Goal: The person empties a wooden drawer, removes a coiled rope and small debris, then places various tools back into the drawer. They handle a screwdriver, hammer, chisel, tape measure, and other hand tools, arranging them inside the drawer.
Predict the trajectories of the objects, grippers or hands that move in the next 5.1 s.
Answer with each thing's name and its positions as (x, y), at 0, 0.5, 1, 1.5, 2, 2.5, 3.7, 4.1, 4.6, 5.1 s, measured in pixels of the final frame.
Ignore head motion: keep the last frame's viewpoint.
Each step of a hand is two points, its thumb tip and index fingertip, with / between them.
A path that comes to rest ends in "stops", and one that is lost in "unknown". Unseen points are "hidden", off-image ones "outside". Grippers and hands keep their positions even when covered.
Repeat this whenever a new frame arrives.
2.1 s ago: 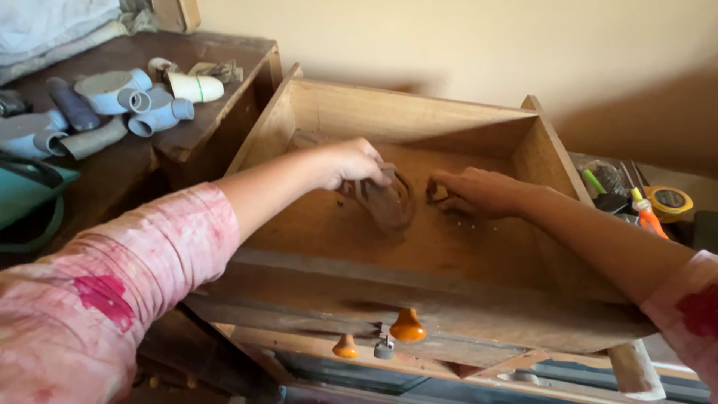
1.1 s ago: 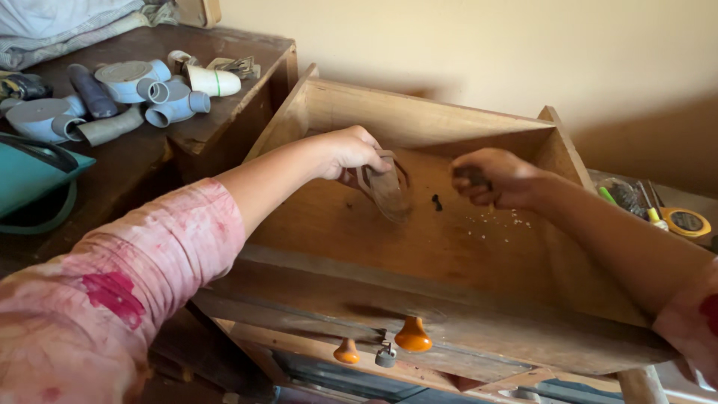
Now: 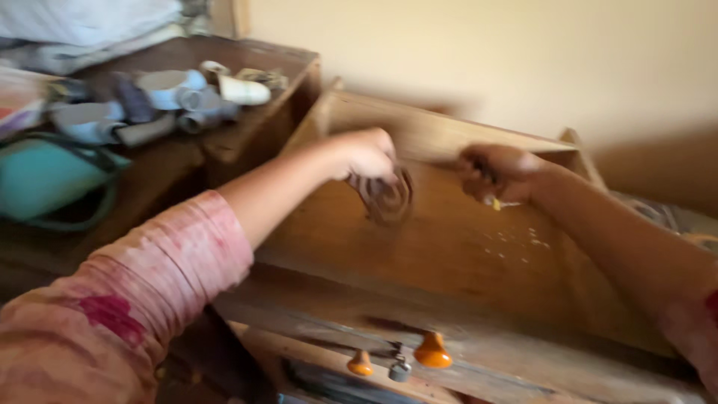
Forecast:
brown octagonal coil with clear plastic piece: (385, 193) (350, 139) (345, 151) (338, 150) (329, 124) (285, 91) (107, 57) (134, 68) stops
handful of small dark hardware bits: (485, 174) (351, 70) (272, 39) (268, 80) stops
left hand: (393, 178)/(390, 178) (347, 124)/(345, 123) (344, 142)/(335, 129) (333, 140)/(322, 132) (317, 118)/(319, 115) (281, 90)/(270, 87) (103, 33)/(86, 32) (305, 76)/(290, 75) (414, 309)/(386, 288) (419, 320)/(442, 236)
right hand: (462, 152)/(476, 165) (329, 55)/(341, 63) (262, 27)/(257, 33) (242, 10)/(228, 40) (300, 52)/(299, 67) (296, 79)/(288, 81) (299, 89)/(286, 96) (425, 170)/(416, 166) (565, 362)/(534, 308) (566, 342)/(541, 283)

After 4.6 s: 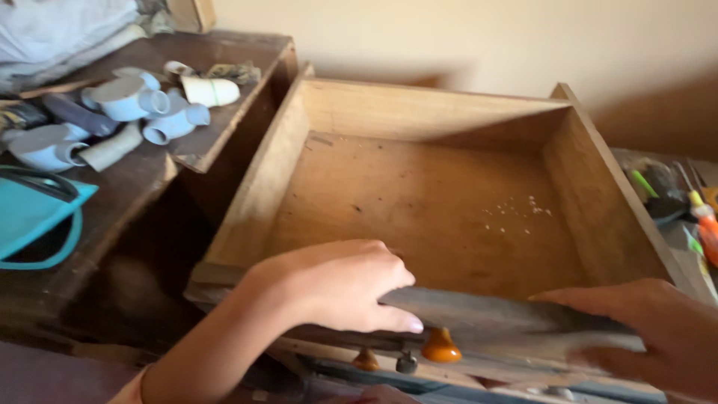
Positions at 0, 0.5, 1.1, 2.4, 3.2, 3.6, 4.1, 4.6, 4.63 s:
left hand: (408, 329)/(377, 304) (412, 350)/(428, 250) (257, 164)/(263, 144) (261, 185)/(268, 157) (400, 162)/(403, 165) (392, 186)/(391, 190) (390, 196)/(388, 199) (391, 185)/(386, 188) (392, 185)/(387, 188)
right hand: (574, 355)/(537, 297) (573, 337)/(542, 274) (352, 288)/(307, 258) (354, 150)/(338, 149) (537, 208)/(520, 197) (582, 243)/(577, 229) outside outside outside

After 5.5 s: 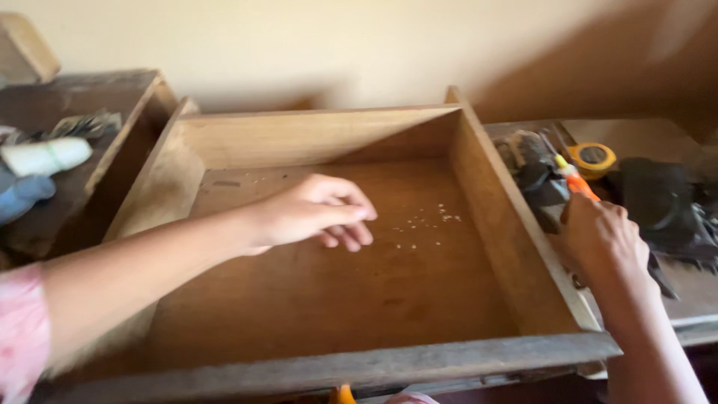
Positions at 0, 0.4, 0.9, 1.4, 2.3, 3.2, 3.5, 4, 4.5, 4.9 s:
dark adjustable wrench: (552, 224) (562, 218) (621, 219) (624, 190) (506, 142) (450, 229) (455, 222) (448, 223) (463, 234) (463, 234)
left hand: (362, 211)/(367, 219) (491, 167)/(487, 175) (487, 142)/(485, 150) (492, 133)/(493, 144) (495, 114)/(493, 116) (434, 203)/(437, 204) (442, 204)/(443, 203) (444, 207)/(422, 202) (431, 207)/(436, 207) (370, 244)/(372, 239)
right hand: (563, 226)/(570, 214) (539, 229)/(559, 213) (603, 238)/(618, 222) (625, 234)/(644, 232) (531, 178)/(522, 182) (457, 202)/(447, 209) (458, 202)/(449, 206) (456, 211)/(452, 213) (464, 206)/(451, 201) (544, 199)/(549, 185)

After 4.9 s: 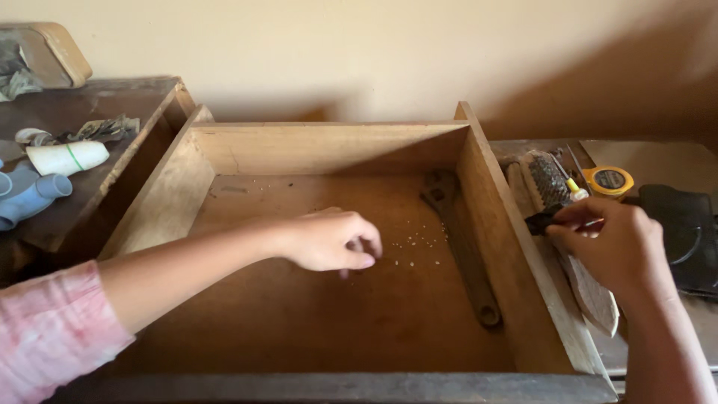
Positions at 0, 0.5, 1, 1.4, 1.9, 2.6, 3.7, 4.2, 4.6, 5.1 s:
wooden-handled wire brush: (570, 233) (574, 242) (578, 229) (616, 208) (637, 173) (562, 187) (397, 217) (441, 251) (421, 256) (375, 261)
crumpled black and grey tape scrap: (550, 220) (571, 225) (563, 218) (582, 198) (577, 197) (540, 193) (602, 272) stops
left hand: (369, 262)/(373, 257) (368, 275)/(370, 265) (374, 268)/(379, 263) (380, 263)/(383, 262) (383, 257)/(386, 258) (571, 183)/(527, 175) (413, 194)/(409, 190) (460, 237)/(451, 233) (438, 242)/(420, 240) (403, 236)/(383, 228)
right hand: (556, 229)/(563, 214) (566, 270)/(607, 260) (578, 263)/(619, 247) (609, 228)/(627, 216) (655, 223)/(687, 191) (554, 201)/(593, 180) (451, 198)/(432, 193) (473, 190)/(463, 179) (483, 185)/(476, 173) (456, 195)/(452, 181)

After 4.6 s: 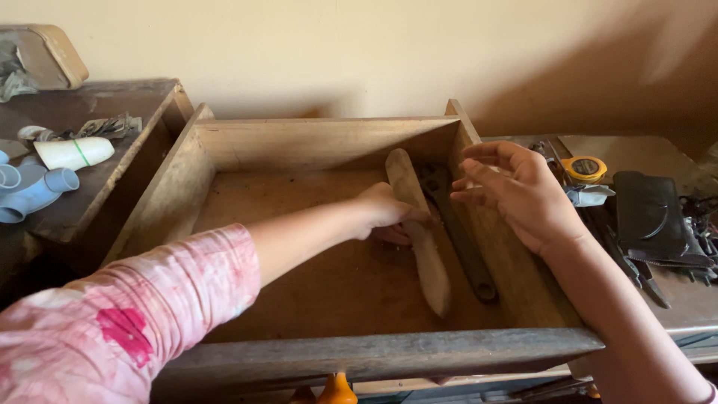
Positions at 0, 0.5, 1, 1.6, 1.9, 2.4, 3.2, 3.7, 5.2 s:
wooden-handled wire brush: (420, 229) (381, 231) (244, 245) (173, 231) (179, 231) (203, 211) stops
orange-handled screwdriver: (544, 250) (544, 250) (544, 250) (544, 250) (544, 250) (544, 250) (544, 250) hidden (425, 220)
left hand: (432, 222)/(414, 223) (401, 216)/(380, 212) (266, 223)/(245, 237) (192, 228)/(197, 225) (197, 231)/(199, 223) (336, 200)/(319, 183) (455, 214)/(440, 206) (458, 206)/(445, 211) (415, 202)/(418, 203)
right hand: (473, 163)/(465, 154) (449, 172)/(445, 162) (276, 229)/(272, 234) (251, 215)/(245, 210) (299, 200)/(297, 195) (417, 181)/(411, 169) (528, 228)/(542, 227) (535, 236)/(549, 234) (460, 179)/(451, 177)

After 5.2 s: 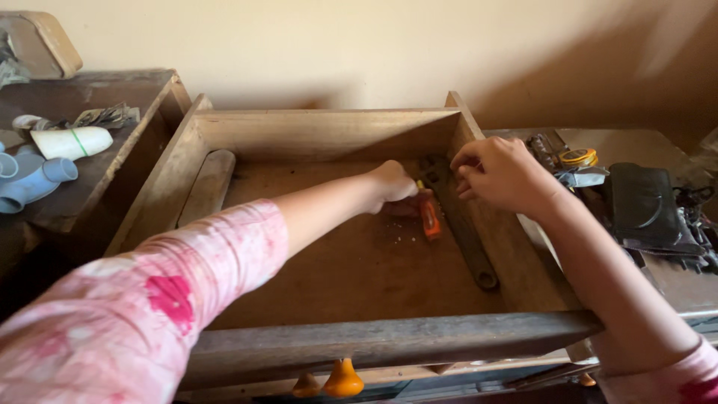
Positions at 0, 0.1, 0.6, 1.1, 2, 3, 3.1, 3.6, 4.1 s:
orange-handled screwdriver: (427, 210) (436, 211) (464, 206) (466, 203) (469, 215) stops
wooden-handled hammer: (532, 230) (532, 230) hidden hidden (532, 213) (584, 228) (585, 223) (596, 221) (608, 178)
crumpled black and grey tape scrap: (581, 177) (581, 177) (581, 177) (581, 177) (581, 177) (581, 177) (581, 177) (530, 168) (538, 186)
left hand: (417, 192)/(420, 194) (423, 190)/(434, 188) (447, 190)/(444, 191) (453, 184)/(454, 186) (459, 198)/(458, 187) (480, 195)/(482, 192) (481, 193)/(483, 191) (472, 187)/(481, 186) (470, 148)/(475, 166)
right hand: (464, 168)/(455, 165) (468, 164)/(460, 163) (468, 166)/(464, 165) (498, 161)/(487, 158) (559, 232)/(553, 230) (544, 192)/(545, 208) (546, 190)/(552, 201) (567, 189)/(563, 192) (563, 154)/(567, 143)

